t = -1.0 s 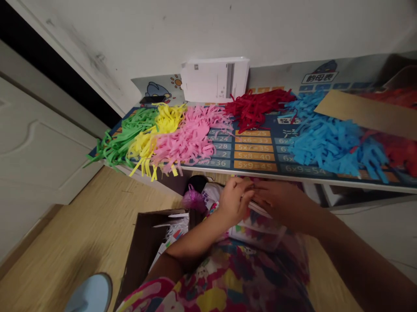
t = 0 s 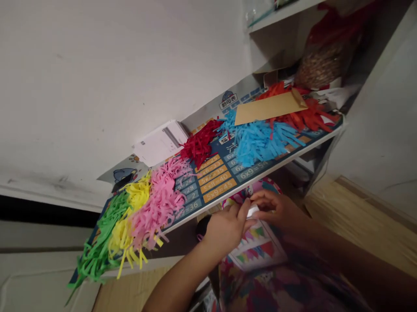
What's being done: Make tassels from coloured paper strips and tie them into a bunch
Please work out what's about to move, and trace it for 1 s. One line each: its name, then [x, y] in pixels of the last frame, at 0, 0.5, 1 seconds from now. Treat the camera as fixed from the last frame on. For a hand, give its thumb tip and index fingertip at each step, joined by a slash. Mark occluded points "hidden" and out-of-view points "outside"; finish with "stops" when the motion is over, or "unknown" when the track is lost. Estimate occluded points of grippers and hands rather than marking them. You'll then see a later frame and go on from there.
right hand: [253, 214]/[249, 207] [254, 215]/[251, 217] [251, 219]/[248, 220]

